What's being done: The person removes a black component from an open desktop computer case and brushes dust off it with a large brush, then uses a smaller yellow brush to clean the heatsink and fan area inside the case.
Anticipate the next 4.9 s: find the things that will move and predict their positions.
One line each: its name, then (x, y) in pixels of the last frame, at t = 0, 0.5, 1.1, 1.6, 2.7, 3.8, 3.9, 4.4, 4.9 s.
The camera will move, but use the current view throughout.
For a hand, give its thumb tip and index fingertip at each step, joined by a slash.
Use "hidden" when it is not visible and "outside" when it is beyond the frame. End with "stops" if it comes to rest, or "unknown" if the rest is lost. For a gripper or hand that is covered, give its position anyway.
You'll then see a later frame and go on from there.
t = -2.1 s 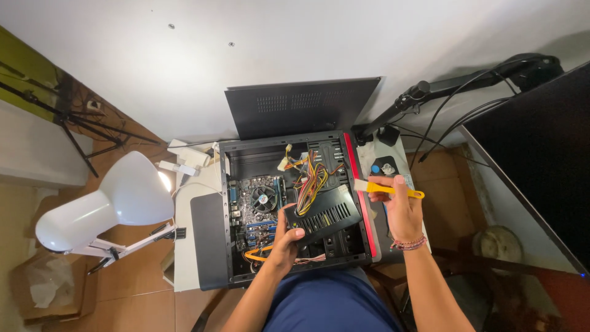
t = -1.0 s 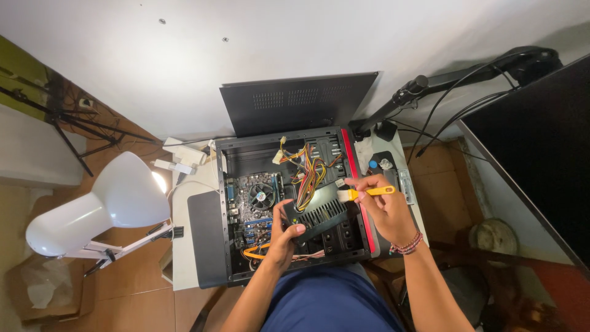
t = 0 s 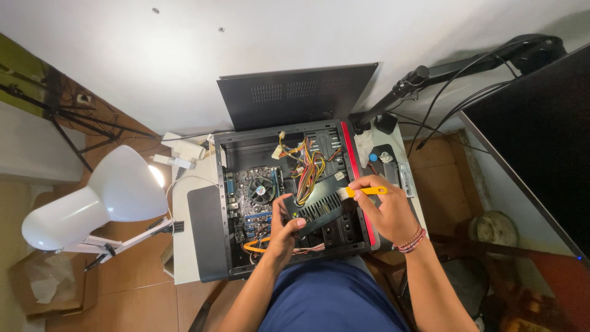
small yellow brush: (361, 192) (362, 194) (367, 189) (363, 189) (364, 194) (371, 192) (372, 191) (330, 211) (365, 194)
right hand: (359, 194)/(355, 189) (358, 194)/(355, 192) (363, 189)/(360, 185) (359, 191)/(355, 187) (361, 194)/(358, 190) (368, 192)/(363, 187) (368, 194)/(363, 189) (324, 215)/(323, 208) (359, 193)/(360, 190)

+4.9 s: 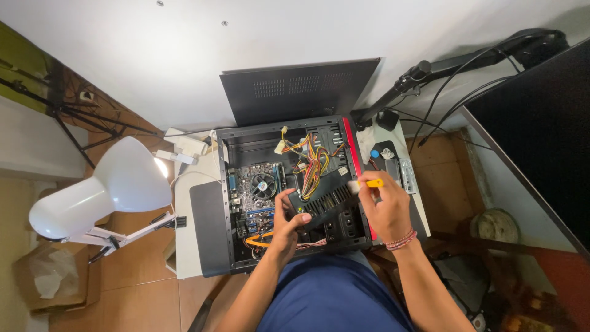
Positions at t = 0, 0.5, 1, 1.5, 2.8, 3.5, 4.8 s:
black power supply with colored cables: (323, 198) (319, 193) (320, 194) (318, 195) (314, 211) (315, 210) (317, 201)
small yellow brush: (366, 184) (343, 200) (348, 203) (373, 193) (316, 203) (334, 211) (363, 181)
right hand: (360, 184)/(361, 180) (340, 200)/(339, 196) (345, 203)/(341, 199) (367, 195)/(364, 190) (314, 207)/(307, 198) (332, 211)/(325, 206) (362, 181)/(357, 175)

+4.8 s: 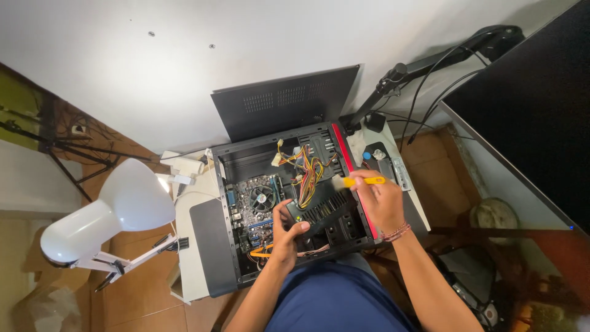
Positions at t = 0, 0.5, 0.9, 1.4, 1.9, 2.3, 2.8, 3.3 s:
black power supply with colored cables: (317, 207) (316, 200) (310, 199) (311, 200) (318, 208) (321, 211) (327, 210) (338, 196)
small yellow brush: (359, 182) (352, 200) (354, 198) (360, 194) (364, 184) (378, 177) (400, 198) (376, 200)
left hand: (306, 226)/(290, 201) (304, 221)/(289, 200) (300, 218)/(284, 202) (300, 220)/(286, 210) (304, 229)/(290, 212) (305, 234)/(291, 213) (311, 230)/(298, 206) (328, 216)/(312, 195)
right hand: (357, 182)/(352, 177) (354, 198)/(347, 193) (354, 196)/(349, 191) (364, 190)/(359, 185) (358, 187)/(353, 182) (372, 175)/(368, 170) (402, 198)/(390, 198) (377, 208)/(376, 199)

